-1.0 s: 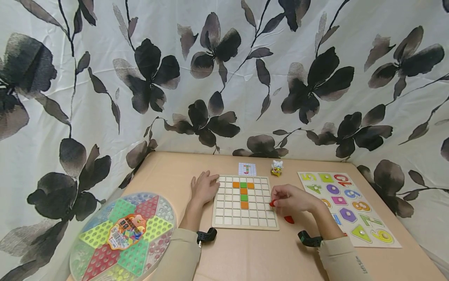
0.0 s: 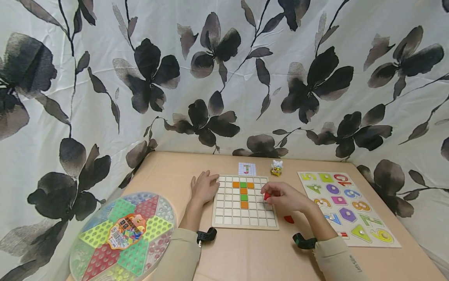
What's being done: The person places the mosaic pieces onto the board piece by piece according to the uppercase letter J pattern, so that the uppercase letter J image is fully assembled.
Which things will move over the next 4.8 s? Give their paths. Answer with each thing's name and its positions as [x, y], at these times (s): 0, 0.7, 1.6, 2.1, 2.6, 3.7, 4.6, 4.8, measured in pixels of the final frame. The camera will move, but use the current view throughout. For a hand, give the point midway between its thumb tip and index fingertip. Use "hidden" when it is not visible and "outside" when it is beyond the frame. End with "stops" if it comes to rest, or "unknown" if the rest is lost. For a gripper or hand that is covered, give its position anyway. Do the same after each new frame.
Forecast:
red quarter-circle mosaic piece: [267, 197] [259, 200] [254, 200] [251, 204] [248, 208] [246, 211] stops
right hand: [264, 199] [258, 204] [251, 203] [247, 208] [245, 213] [241, 214] stops

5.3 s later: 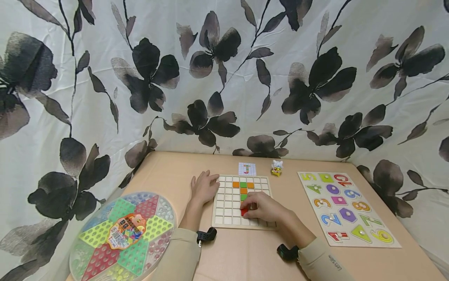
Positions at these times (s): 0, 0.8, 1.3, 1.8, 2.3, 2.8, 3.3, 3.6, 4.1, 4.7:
red quarter-circle mosaic piece: [288, 220] [288, 220] [288, 220] [288, 220] [288, 218] [287, 219] [288, 219] [286, 216] [277, 205] [265, 198]
right hand: [240, 215] [261, 200] [279, 203] [285, 218] [285, 221] [285, 222] [286, 222] [283, 217] [274, 206] [261, 197]

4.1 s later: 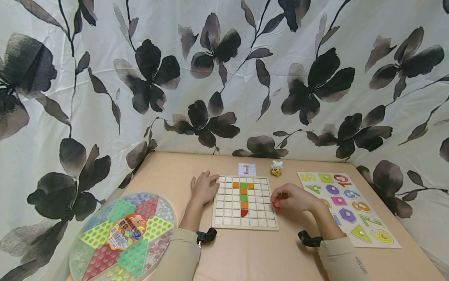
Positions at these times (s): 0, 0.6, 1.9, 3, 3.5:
red quarter-circle mosaic piece: [277, 205] [265, 198] [244, 202] [238, 212] [237, 212]
right hand: [274, 206] [261, 197] [242, 201] [234, 212] [233, 214]

